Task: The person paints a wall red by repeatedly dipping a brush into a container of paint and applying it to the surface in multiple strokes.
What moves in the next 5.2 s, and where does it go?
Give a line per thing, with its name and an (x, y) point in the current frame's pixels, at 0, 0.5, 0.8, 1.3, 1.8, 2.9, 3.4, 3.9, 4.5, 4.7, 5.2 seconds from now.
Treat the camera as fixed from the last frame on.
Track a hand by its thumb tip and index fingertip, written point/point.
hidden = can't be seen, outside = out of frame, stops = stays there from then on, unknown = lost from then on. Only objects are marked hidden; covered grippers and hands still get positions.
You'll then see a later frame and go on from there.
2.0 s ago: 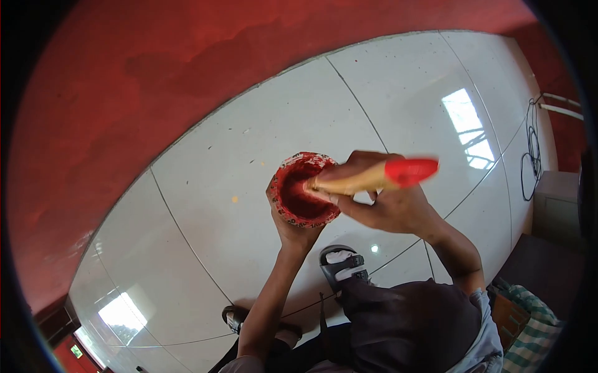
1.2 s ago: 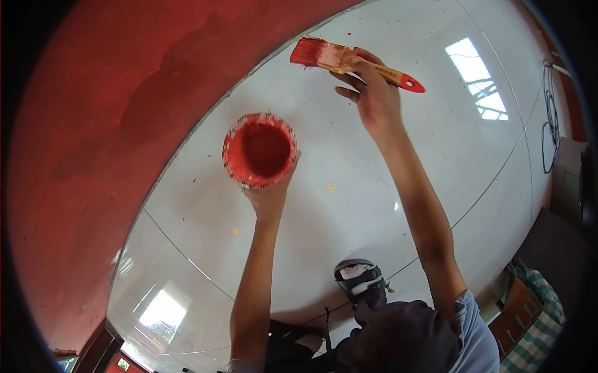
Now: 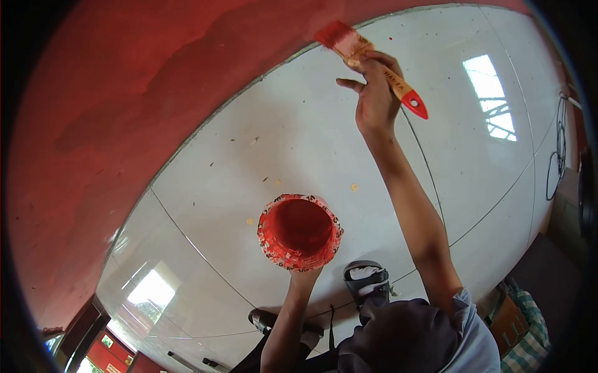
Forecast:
red paint cup: (300, 232) (296, 241) (289, 248) (282, 253) (263, 258) (252, 255) (254, 247) (256, 245) (267, 246) (261, 240) (259, 243)
wooden paintbrush with red tip: (374, 67) (338, 65) (330, 73) (322, 73) (293, 101) (304, 78) (335, 65) (346, 65) (389, 58) (381, 37) (385, 46)
left hand: (333, 238)/(310, 213) (325, 243)/(303, 222) (325, 251)/(299, 229) (319, 255)/(288, 235) (300, 261)/(268, 241) (295, 256)/(256, 232) (295, 247)/(252, 222) (297, 251)/(274, 221) (315, 245)/(261, 220) (308, 245)/(270, 231) (303, 244)/(275, 233)
right hand: (361, 55)/(361, 48) (329, 57)/(329, 51) (324, 63)/(324, 58) (309, 70)/(312, 62) (284, 93)/(287, 85) (299, 69)/(304, 62) (327, 59)/(328, 48) (337, 54)/(338, 49) (375, 44)/(371, 38) (373, 29)/(368, 22) (375, 31)/(371, 25)

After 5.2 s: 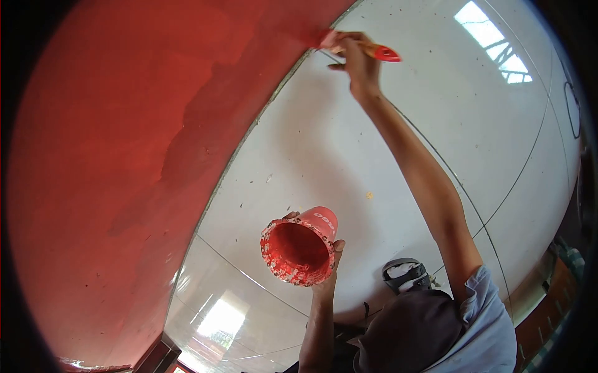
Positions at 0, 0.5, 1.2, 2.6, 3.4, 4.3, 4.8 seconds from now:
red paint cup: (300, 248) (298, 248) (297, 250) (297, 252) (303, 255) (304, 256) (323, 254)
wooden paintbrush with red tip: (353, 47) (349, 33) (328, 32) (326, 97) (312, 122) (318, 135) (296, 128)
left hand: (342, 243)/(312, 236) (342, 247)/(304, 238) (337, 247)/(319, 241) (337, 249)/(296, 233) (342, 249)/(303, 232) (344, 251)/(301, 235) (348, 246)/(320, 230)
right hand: (339, 38)/(334, 33) (336, 27)/(332, 24) (311, 30)/(312, 23) (314, 90)/(315, 83) (303, 119)/(303, 113) (313, 133)/(313, 129) (300, 126)/(284, 128)

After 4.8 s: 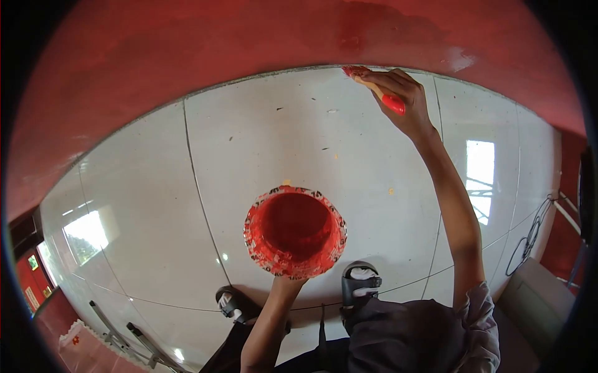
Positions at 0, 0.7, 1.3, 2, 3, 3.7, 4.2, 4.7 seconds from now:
red paint cup: (295, 232) (294, 237) (290, 232) (288, 228) (284, 220) (278, 216) (282, 217) (302, 217)
wooden paintbrush with red tip: (373, 88) (385, 79) (375, 66) (366, 64) (313, 70) (308, 67) (295, 57) (261, 51)
left hand: (326, 238)/(311, 205) (323, 237)/(290, 197) (320, 234)/(283, 192) (318, 231)/(278, 186) (312, 232)/(261, 186) (310, 233)/(252, 186) (312, 230)/(262, 185) (319, 234)/(283, 192)
right hand: (375, 88)/(365, 76) (378, 73)/(371, 63) (360, 63)/(352, 52) (352, 66)/(339, 56) (308, 63)/(287, 57) (310, 60)/(288, 56) (299, 58)/(283, 58) (274, 52)/(246, 55)

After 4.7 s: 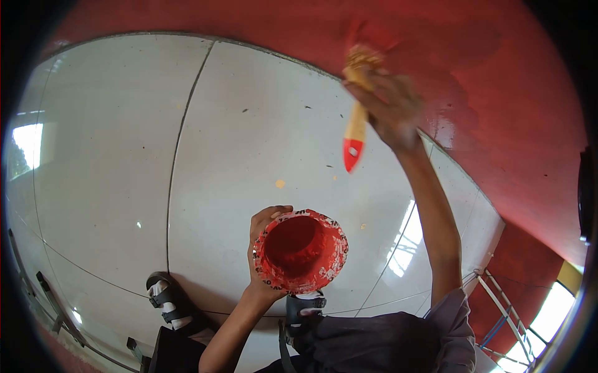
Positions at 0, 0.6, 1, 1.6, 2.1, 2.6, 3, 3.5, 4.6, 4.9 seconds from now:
red paint cup: (300, 252) (291, 248) (292, 247) (291, 246) (292, 245) (287, 247) (284, 246) (289, 243) (303, 256) (302, 254)
wooden paintbrush with red tip: (360, 91) (343, 97) (342, 97) (381, 84) (377, 101) (401, 106) (494, 113) (475, 115) (358, 201) (354, 198)
left hand: (313, 272)/(284, 222) (325, 264)/(276, 209) (327, 270)/(271, 205) (324, 268)/(272, 208) (324, 259)/(277, 204) (320, 255)/(278, 204) (314, 267)/(280, 220) (309, 262)/(281, 218) (326, 269)/(300, 230) (324, 265)/(309, 232)
right hand: (363, 97)/(351, 87) (353, 84)/(340, 78) (348, 87)/(336, 82) (373, 76)/(367, 70) (379, 96)/(375, 87) (392, 103)/(388, 90) (455, 89)/(462, 88) (455, 92)/(462, 82) (358, 205)/(359, 189) (356, 200)/(358, 185)

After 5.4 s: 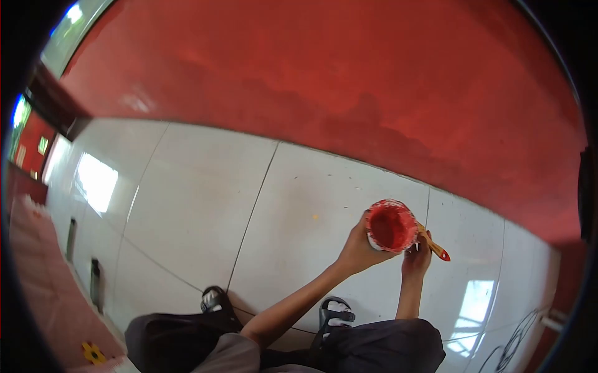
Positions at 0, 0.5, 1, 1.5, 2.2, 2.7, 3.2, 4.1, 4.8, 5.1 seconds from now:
red paint cup: (391, 227) (379, 229) (352, 238) (343, 241) (353, 237) (376, 241) (372, 239) (376, 237) (367, 241) (363, 250)
wooden paintbrush with red tip: (428, 239) (469, 210) (386, 231) (354, 231) (400, 234) (413, 253) (413, 256) (420, 253) stops
left hand: (397, 249)/(383, 209) (389, 252)/(369, 211) (368, 253)/(342, 219) (361, 254)/(334, 222) (369, 251)/(344, 222) (389, 259)/(368, 224) (388, 258)/(367, 223) (385, 256)/(367, 219) (375, 271)/(356, 223) (371, 282)/(354, 234)
right hand: (421, 233)/(425, 227) (468, 216)/(481, 203) (369, 239)/(371, 226) (347, 243)/(348, 231) (388, 241)/(394, 228) (406, 256)/(416, 247) (406, 259)/(414, 249) (423, 257)/(430, 249) (422, 258)/(432, 245) (422, 260)/(430, 244)

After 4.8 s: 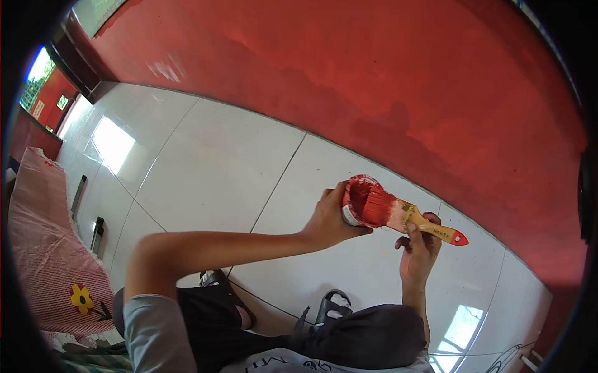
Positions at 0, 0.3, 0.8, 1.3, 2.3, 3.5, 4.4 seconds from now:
red paint cup: (363, 201) (358, 206) (344, 204) (339, 211) (335, 208) (329, 201) (220, 153)
wooden paintbrush with red tip: (413, 219) (413, 218) (414, 209) (411, 207) (415, 194) (412, 177) (301, 95)
left hand: (367, 232)/(355, 183) (362, 238)/(352, 190) (348, 242)/(339, 187) (353, 244)/(327, 186) (346, 244)/(318, 181) (333, 236)/(313, 170) (234, 163)/(212, 146)
right hand: (412, 224)/(424, 214) (412, 223)/(421, 211) (410, 217)/(422, 200) (411, 214)/(422, 192) (414, 203)/(426, 177) (425, 178)/(418, 164) (302, 99)/(295, 99)

